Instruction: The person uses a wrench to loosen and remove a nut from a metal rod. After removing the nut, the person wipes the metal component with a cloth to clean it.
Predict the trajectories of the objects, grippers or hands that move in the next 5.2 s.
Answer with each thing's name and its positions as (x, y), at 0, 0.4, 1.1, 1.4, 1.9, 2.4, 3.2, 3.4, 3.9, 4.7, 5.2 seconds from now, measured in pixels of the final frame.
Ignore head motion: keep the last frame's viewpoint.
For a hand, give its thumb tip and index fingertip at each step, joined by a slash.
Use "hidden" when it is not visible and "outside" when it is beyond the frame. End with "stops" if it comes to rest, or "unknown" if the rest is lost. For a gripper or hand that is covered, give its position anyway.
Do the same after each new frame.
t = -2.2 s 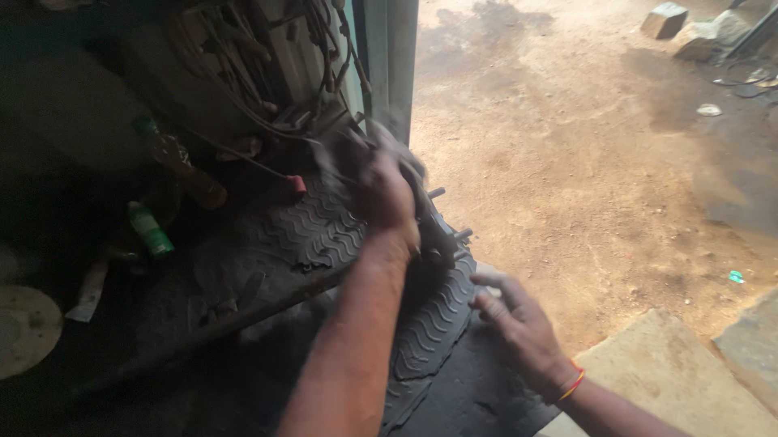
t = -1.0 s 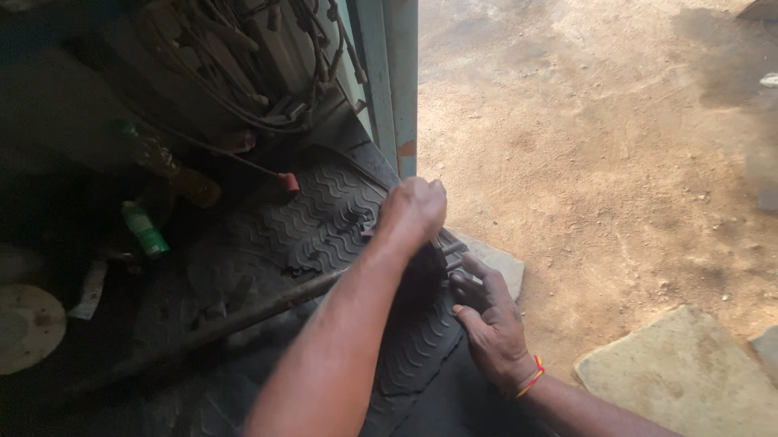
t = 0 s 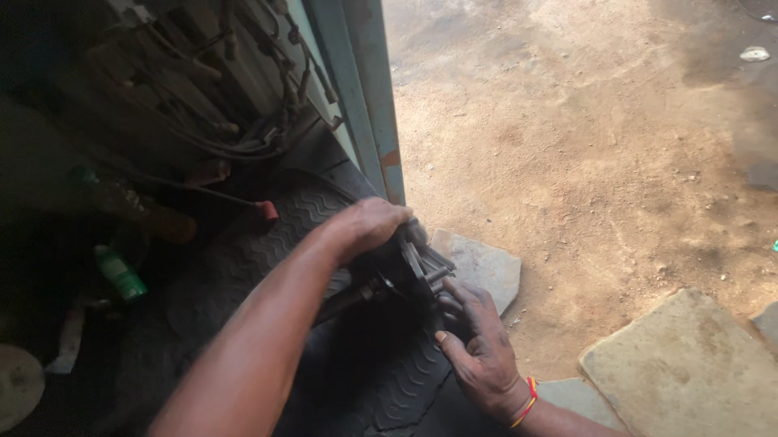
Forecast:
metal axle shaft with studded hub: (340, 303) (421, 272) (286, 333) (275, 341) (288, 333) (275, 341) (283, 349) (257, 357) (259, 350) (230, 372) (281, 358)
dirty grey cloth: hidden hidden hidden hidden hidden hidden (536, 279) (430, 206) (436, 302) (457, 247) (463, 257)
left hand: (412, 211)/(419, 235) (419, 195)/(407, 237) (420, 191)/(407, 224) (429, 197)/(401, 239) (442, 198)/(412, 227) (425, 182)/(405, 221) (445, 327)/(406, 267) (394, 322)/(348, 246) (374, 302)/(350, 256) (369, 299)/(365, 298) (438, 335)/(395, 253)
right hand: (442, 336)/(445, 281) (437, 338)/(438, 288) (436, 338)/(436, 292) (437, 338)/(436, 290) (436, 337)/(437, 291) (436, 336)/(434, 290) (521, 288)/(506, 256) (433, 235)/(410, 216) (449, 329)/(433, 305) (422, 228)/(424, 211) (463, 241)/(450, 214)

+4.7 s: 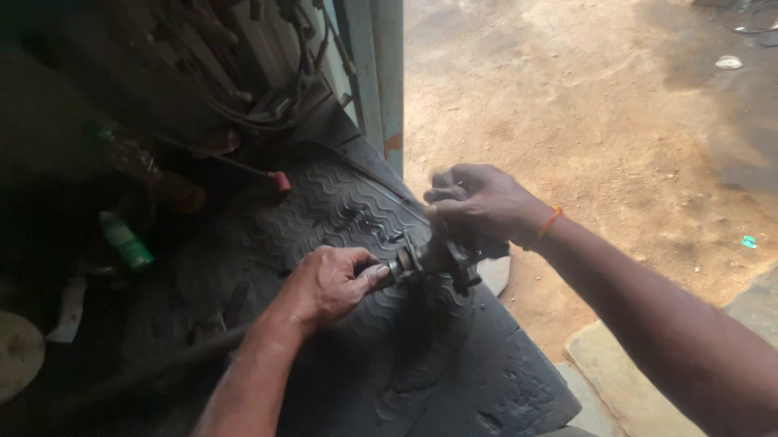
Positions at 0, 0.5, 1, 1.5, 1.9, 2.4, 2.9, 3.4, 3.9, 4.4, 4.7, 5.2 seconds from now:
metal axle shaft with studded hub: (241, 336) (291, 324) (280, 334) (282, 327) (284, 320) (282, 324) (284, 326) (287, 322) (285, 319) (278, 324) (281, 322) (256, 336)
dirty grey cloth: (468, 218) (480, 224) (459, 231) (439, 239) (444, 260) (453, 253) (440, 268) (455, 289) (455, 290) (463, 294) (451, 299) (468, 260)
left hand: (382, 267)/(374, 268) (450, 303)/(406, 224) (438, 304)/(420, 234) (435, 299)/(422, 237) (414, 292)/(426, 248) (422, 281)/(426, 246) (425, 279)/(424, 239) (429, 282)/(428, 242) (430, 283)/(426, 243) (409, 291)/(388, 228) (404, 295)/(389, 269) (398, 259)/(393, 281)
right hand: (436, 198)/(435, 184) (481, 207)/(467, 182) (444, 248)/(434, 232) (445, 322)/(435, 278) (424, 364)/(423, 322) (423, 353)/(438, 275) (417, 370)/(444, 307) (406, 378)/(445, 290) (402, 379)/(440, 287) (458, 328)/(445, 297) (465, 319)/(448, 297) (573, 219)/(560, 214)

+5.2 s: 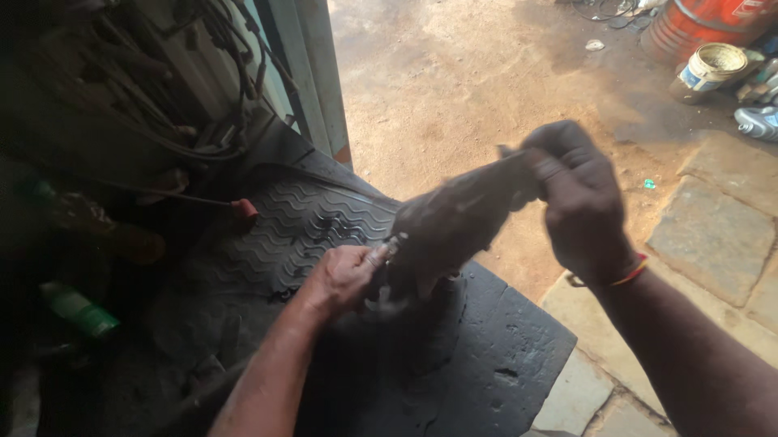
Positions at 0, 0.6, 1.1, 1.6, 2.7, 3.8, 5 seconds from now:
metal axle shaft with studded hub: (255, 362) (294, 332) (286, 339) (288, 330) (294, 329) (307, 311) (313, 325)
dirty grey cloth: (456, 221) (591, 184) (444, 239) (463, 257) (475, 246) (439, 215) (443, 241)
left hand: (384, 246)/(382, 272) (440, 265)/(404, 216) (420, 272)/(399, 241) (427, 263)/(401, 210) (425, 257)/(400, 207) (420, 251)/(397, 215) (421, 253)/(399, 214)
right hand: (538, 159)/(526, 157) (669, 103)/(608, 127) (378, 283)/(404, 207) (428, 333)/(441, 282) (510, 230)/(495, 227) (461, 238)/(428, 220) (466, 273)/(452, 252)

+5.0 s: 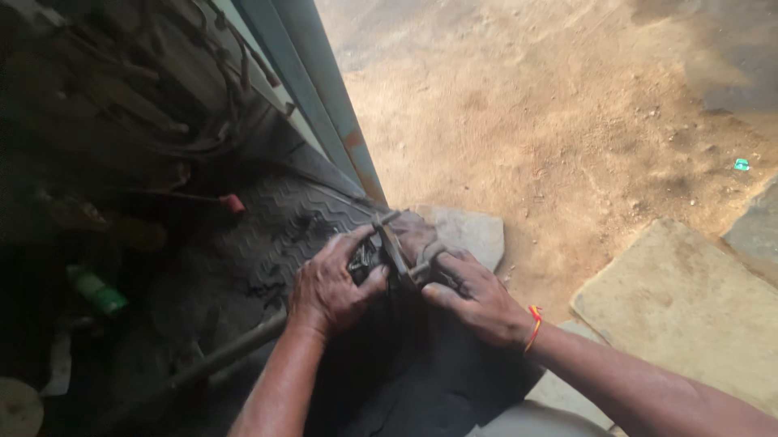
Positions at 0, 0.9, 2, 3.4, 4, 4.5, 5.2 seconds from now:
dirty grey cloth: (419, 249) (434, 249) (398, 245) (422, 243) (426, 254) (454, 250) (406, 210)
right hand: (435, 288)/(431, 260) (434, 294)/(423, 282) (422, 274)/(410, 258) (440, 289)/(420, 261) (449, 303)/(416, 268) (471, 275)/(437, 268) (409, 216)/(398, 211)

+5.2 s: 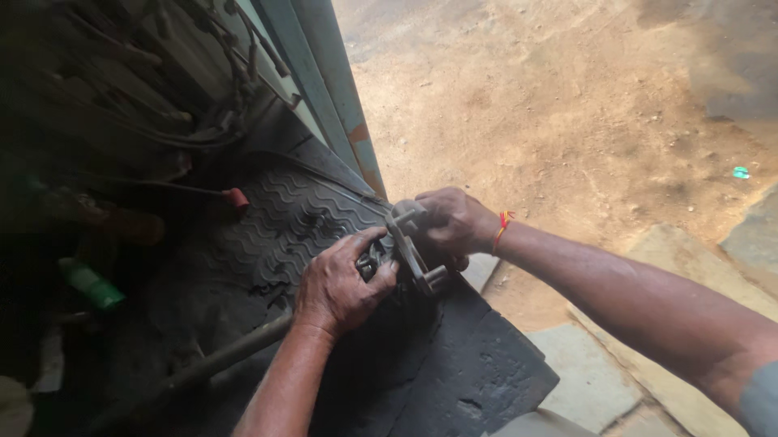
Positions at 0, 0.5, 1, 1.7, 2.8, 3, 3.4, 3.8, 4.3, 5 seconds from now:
metal axle shaft with studded hub: (267, 333) (268, 332) (264, 333) (265, 332) (254, 343) (256, 347) (242, 350) (228, 352) (200, 371) (171, 388)
dirty grey cloth: (413, 218) (402, 225) (396, 208) (380, 245) (450, 241) (397, 238) (375, 262) (373, 279) (354, 287) (360, 293)
left hand: (396, 265)/(383, 228) (397, 262)/(377, 225) (397, 264)/(377, 229) (397, 264)/(374, 240) (379, 253)/(372, 225) (380, 254)/(371, 226) (367, 251)/(375, 229) (368, 252)/(386, 239) (355, 246)/(381, 249) (346, 240)/(378, 243)
right hand: (416, 225)/(405, 219) (414, 229)/(393, 199) (394, 218)/(386, 213) (391, 239)/(376, 227) (468, 244)/(454, 233) (421, 230)/(410, 211) (361, 300)/(370, 238) (348, 321)/(391, 237) (344, 364)/(375, 258) (383, 334)/(368, 293)

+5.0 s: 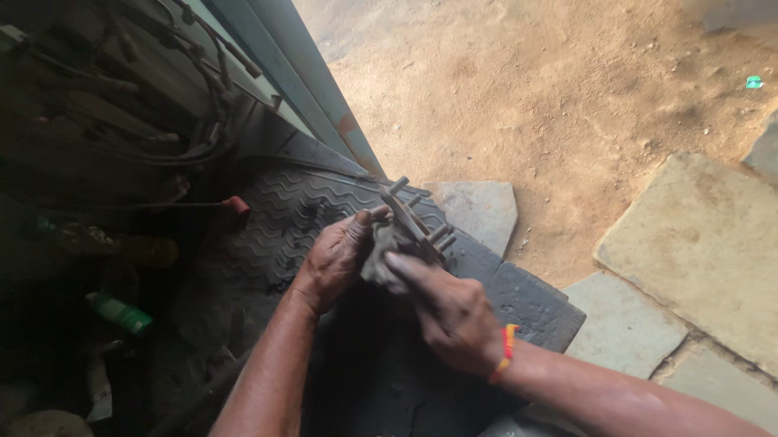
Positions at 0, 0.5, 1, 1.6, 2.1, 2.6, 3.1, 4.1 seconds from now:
metal axle shaft with studded hub: (229, 376) (273, 336) (242, 363) (238, 377) (242, 372) (248, 355) (243, 369) (235, 372)
dirty grey cloth: (387, 259) (443, 297) (389, 253) (382, 247) (380, 252) (384, 251) (424, 307) (378, 258)
left hand: (364, 214)/(395, 214) (400, 263)/(357, 208) (389, 258)/(388, 205) (380, 246)/(386, 205) (377, 244)/(388, 203) (381, 230)/(402, 207) (377, 216)/(398, 218) (371, 215)/(392, 219)
right hand: (416, 295)/(395, 256) (475, 316)/(452, 279) (377, 316)/(400, 220) (358, 316)/(388, 202) (375, 302)/(382, 215) (386, 295)/(391, 220) (452, 332)/(439, 289) (381, 308)/(382, 221)

